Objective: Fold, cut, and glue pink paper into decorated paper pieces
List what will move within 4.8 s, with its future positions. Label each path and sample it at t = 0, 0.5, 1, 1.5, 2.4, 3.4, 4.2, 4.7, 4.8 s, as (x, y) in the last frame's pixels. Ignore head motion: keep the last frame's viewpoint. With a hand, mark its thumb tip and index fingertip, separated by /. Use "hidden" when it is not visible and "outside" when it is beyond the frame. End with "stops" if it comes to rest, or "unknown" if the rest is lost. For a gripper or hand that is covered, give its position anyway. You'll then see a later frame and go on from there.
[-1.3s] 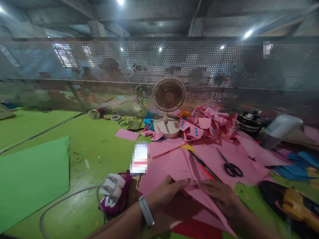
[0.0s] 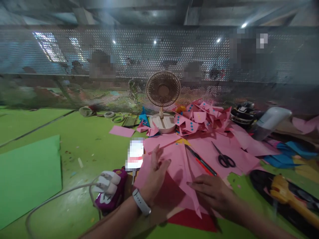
folded pink paper: (185, 178) (191, 183) (189, 181) (180, 170) (181, 176) (187, 180) (188, 179) (188, 198) (188, 203)
left hand: (170, 160)/(164, 148) (186, 201)/(196, 180) (184, 191)/(196, 182) (170, 160)/(173, 160) (175, 160)/(171, 166) (183, 169)/(182, 166) (184, 173)/(178, 177) (188, 188)/(182, 193) (186, 188)/(183, 190)
right hand: (198, 192)/(187, 187) (199, 195)/(192, 195) (197, 191)/(189, 184) (206, 172)/(199, 166) (211, 176)/(198, 161) (199, 198)/(188, 193) (221, 161)/(209, 149) (210, 188)/(197, 168) (206, 188)/(193, 180)

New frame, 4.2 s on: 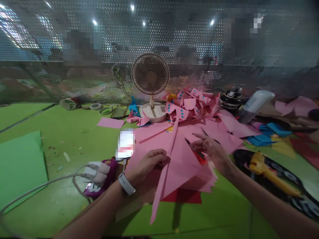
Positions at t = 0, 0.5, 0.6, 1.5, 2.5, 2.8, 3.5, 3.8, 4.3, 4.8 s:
folded pink paper: (174, 163) (174, 180) (174, 183) (176, 169) (173, 169) (173, 169) (172, 168) (172, 168) (173, 168) (173, 165)
left hand: (171, 158)/(165, 162) (174, 171)/(168, 175) (172, 171)/(169, 173) (164, 167)/(174, 155) (165, 161)/(169, 162) (164, 165)/(166, 164) (162, 162)/(166, 161) (163, 164)/(166, 164) (166, 180)/(169, 158) (183, 193)/(177, 162)
right hand: (206, 144)/(195, 134) (195, 169)/(183, 152) (192, 170)/(180, 164) (191, 167)/(178, 156) (185, 163)/(182, 164) (183, 163)/(183, 167) (182, 163)/(184, 166) (181, 161)/(183, 165) stops

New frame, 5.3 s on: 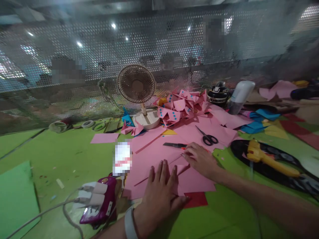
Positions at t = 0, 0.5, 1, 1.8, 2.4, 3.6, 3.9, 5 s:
folded pink paper: (170, 167) (173, 168) (175, 170) (177, 173) (178, 173) (178, 172) stops
orange and black utility knife: (181, 146) (184, 146) (193, 139) (197, 142) stops
left hand: (187, 201)/(177, 168) (186, 202)/(177, 167) (184, 201)/(180, 167) (185, 200)/(181, 167) (185, 200)/(181, 167) (185, 201)/(181, 167) (186, 199)/(183, 166) (188, 203)/(182, 175)
right hand: (184, 154)/(185, 157) (196, 150)/(190, 146) (199, 145)/(195, 143) (184, 167)/(189, 169) (184, 166)/(189, 169) (186, 167)/(187, 167) (187, 166)/(187, 167) (185, 169)/(188, 168)

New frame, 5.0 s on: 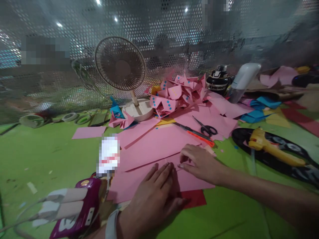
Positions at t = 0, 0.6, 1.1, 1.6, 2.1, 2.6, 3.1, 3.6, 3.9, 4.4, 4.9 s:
folded pink paper: (173, 167) (173, 170) (170, 174) (174, 171) (171, 174) (171, 172) (165, 173) (164, 175) (162, 175) (160, 174) (163, 171)
left hand: (184, 206)/(177, 172) (188, 213)/(175, 172) (188, 213)/(176, 173) (188, 213)/(177, 172) (174, 167)/(163, 180) (174, 174)/(161, 190) (158, 171)/(162, 165) (165, 195)/(160, 163) (168, 210)/(160, 165) (170, 209)/(161, 165) (165, 196)/(161, 164)
right hand: (181, 165)/(183, 163) (187, 166)/(183, 163) (173, 176)/(182, 176) (187, 169)/(197, 169) (178, 172)/(191, 170) (178, 174)/(192, 171) (178, 174)/(191, 171) (176, 187)/(189, 191) (176, 182)/(177, 184) (166, 183)/(165, 181) (165, 172)/(168, 168)

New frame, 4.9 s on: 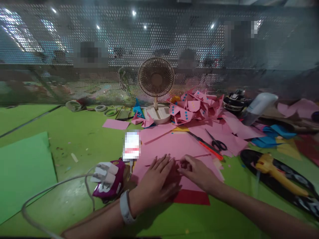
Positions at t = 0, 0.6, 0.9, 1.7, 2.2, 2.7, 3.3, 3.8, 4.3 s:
folded pink paper: (177, 167) (179, 169) (181, 169) (181, 169) (181, 169) (180, 170) (178, 170) (178, 171) (173, 173)
left hand: (178, 186)/(178, 161) (180, 196)/(181, 169) (179, 196)/(183, 168) (179, 199)/(184, 170) (178, 199)/(184, 170) (179, 202)/(183, 172) (179, 203)/(182, 172) (177, 206)/(180, 173) (169, 210)/(173, 176)
right hand: (179, 169)/(180, 167) (183, 164)/(182, 164) (184, 163)/(183, 164) (184, 164)/(183, 165) (184, 166)/(183, 166) (183, 173)/(180, 167) (182, 173)/(179, 167) (184, 174)/(180, 166) (178, 175)/(179, 165)

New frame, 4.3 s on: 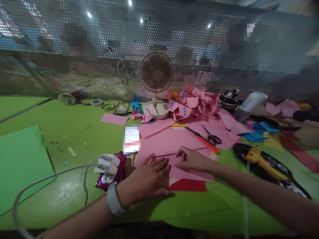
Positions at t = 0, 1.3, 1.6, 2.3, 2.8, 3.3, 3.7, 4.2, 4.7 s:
folded pink paper: (173, 165) (176, 163) (176, 165) (173, 165) (179, 161) (180, 156) (177, 159) (178, 158) (185, 159)
left hand: (171, 196)/(174, 167) (177, 177)/(170, 170) (176, 164)/(171, 178) (171, 169)/(160, 182) (175, 149)/(173, 151) (178, 150)/(173, 152) (180, 152)/(177, 153) (185, 150)/(182, 151) (188, 150)/(180, 159)
right hand: (178, 166)/(179, 158) (186, 167)/(179, 159) (185, 167)/(178, 160) (184, 166)/(179, 160) (188, 167)/(184, 159) (191, 159)/(185, 159) (192, 163)/(184, 159) (193, 156)/(185, 155) (193, 152)/(189, 151)

